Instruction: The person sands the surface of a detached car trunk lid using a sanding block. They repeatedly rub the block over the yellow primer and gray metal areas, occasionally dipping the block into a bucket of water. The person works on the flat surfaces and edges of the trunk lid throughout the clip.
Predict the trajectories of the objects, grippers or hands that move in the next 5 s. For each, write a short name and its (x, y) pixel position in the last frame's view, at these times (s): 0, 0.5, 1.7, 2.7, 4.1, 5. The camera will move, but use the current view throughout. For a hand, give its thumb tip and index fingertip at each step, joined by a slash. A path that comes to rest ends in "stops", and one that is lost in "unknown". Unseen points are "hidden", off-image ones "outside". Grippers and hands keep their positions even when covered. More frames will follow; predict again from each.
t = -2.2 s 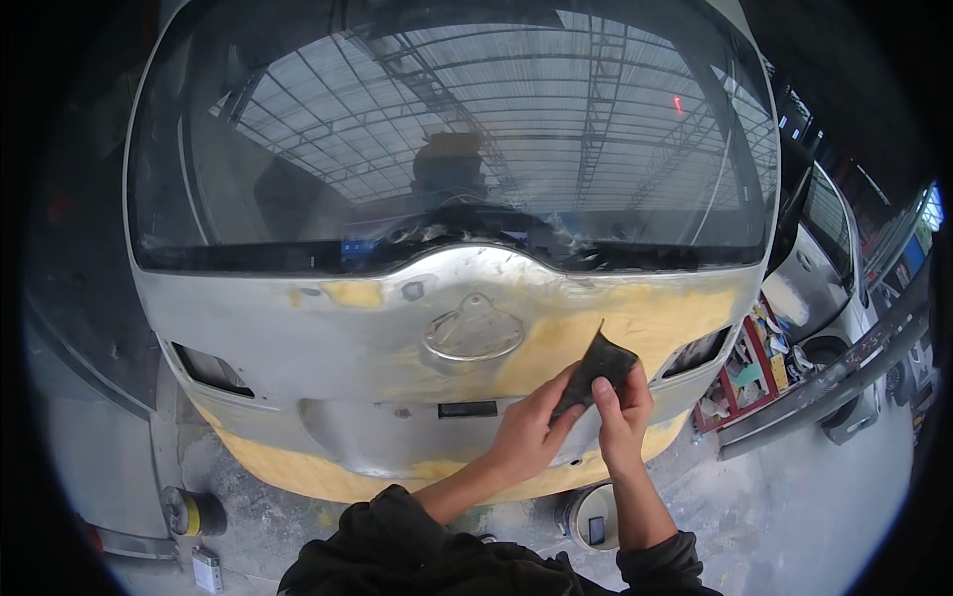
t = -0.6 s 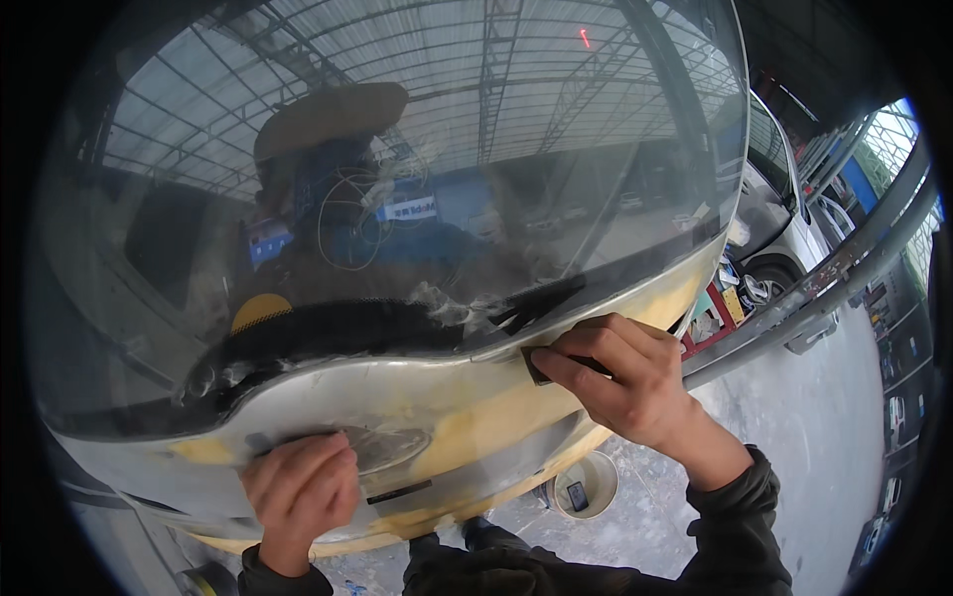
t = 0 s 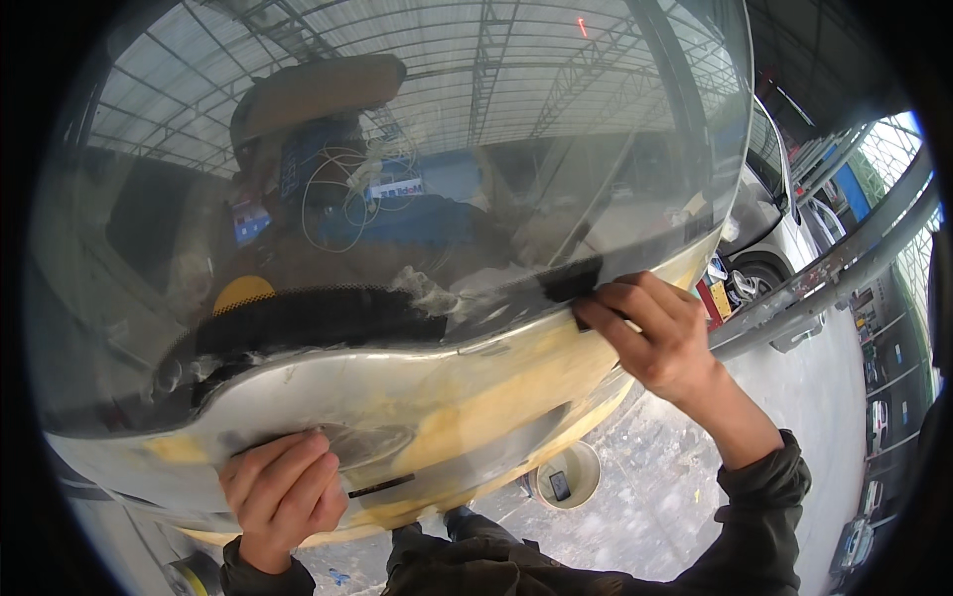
dark folded sandpaper piece: (593, 316) (666, 271) (691, 254) (512, 430) (200, 441) (128, 431)
left hand: (314, 469)/(320, 459) (293, 473)/(270, 446) (288, 449)/(276, 428) (306, 443)/(309, 429) (274, 535)/(260, 520) (246, 555)/(236, 543)
right hand: (602, 331)/(586, 304) (668, 283)/(660, 267) (699, 220)/(696, 230) (522, 320)/(532, 332) (234, 446)/(197, 440) (150, 431)/(118, 424)

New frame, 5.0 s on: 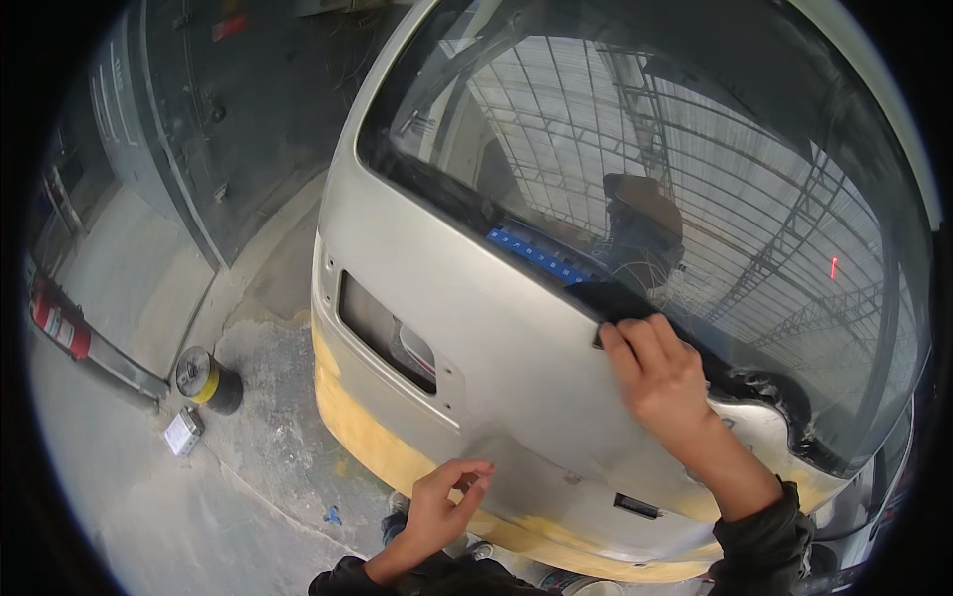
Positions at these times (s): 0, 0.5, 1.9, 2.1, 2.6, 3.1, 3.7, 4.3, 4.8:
dark folded sandpaper piece: (603, 337) (555, 311) (404, 193) (391, 192) (491, 260) (606, 345) (429, 220) hidden hidden
left hand: (482, 480)/(485, 465) (474, 436)/(478, 423) (351, 430)/(356, 421) (336, 419)/(340, 411) (356, 421)/(362, 414) (360, 426)/(366, 420) (360, 428)/(365, 418) (322, 415)/(327, 411) (417, 452)/(424, 442)
right hand: (629, 359)/(619, 329) (585, 331)/(571, 298) (428, 209)/(422, 202) (418, 206)/(408, 201) (450, 255)/(452, 237) (628, 368)/(620, 342) (444, 239)/(431, 223) (376, 223)/(377, 197) (555, 354)/(571, 337)

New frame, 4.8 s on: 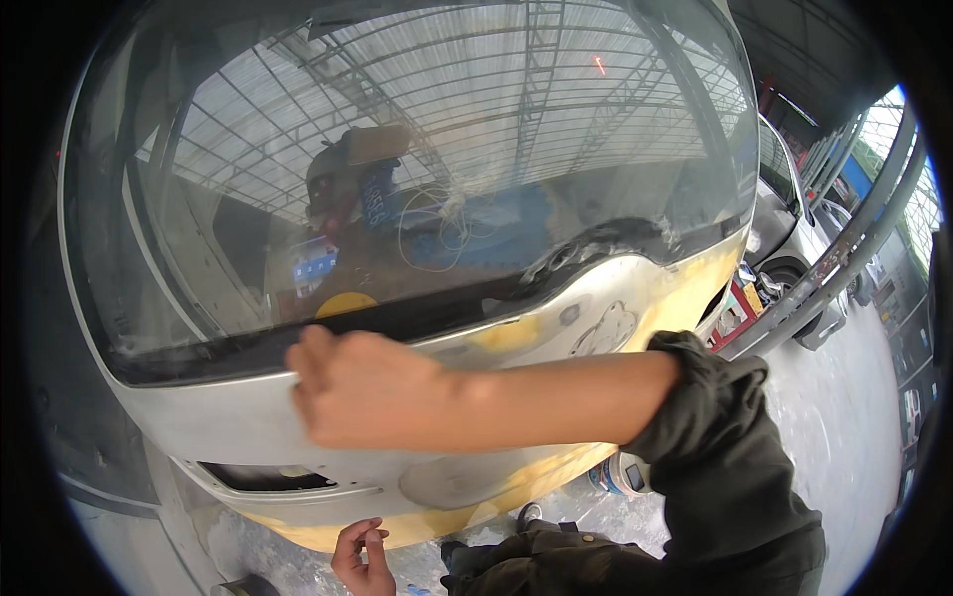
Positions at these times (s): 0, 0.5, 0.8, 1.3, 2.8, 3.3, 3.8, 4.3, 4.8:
dark folded sandpaper piece: hidden (560, 297) (502, 330) (537, 323) (701, 278) (622, 292) (646, 288) (686, 323) (689, 362)
left hand: (372, 533)/(370, 521) (448, 515)/(447, 508) (432, 520)/(431, 513) (442, 513)/(441, 504) (481, 515)/(479, 505) (545, 480)/(544, 473) (570, 440)/(571, 430) (620, 323)/(627, 306) (669, 371)/(679, 356)
right hand: (359, 398)/(353, 379) (575, 309)/(577, 303) (522, 336)/(505, 321) (544, 330)/(527, 315) (705, 288)/(702, 277) (641, 301)/(635, 285) (650, 292)/(647, 278) (676, 325)/(680, 316) (660, 339)/(650, 323)

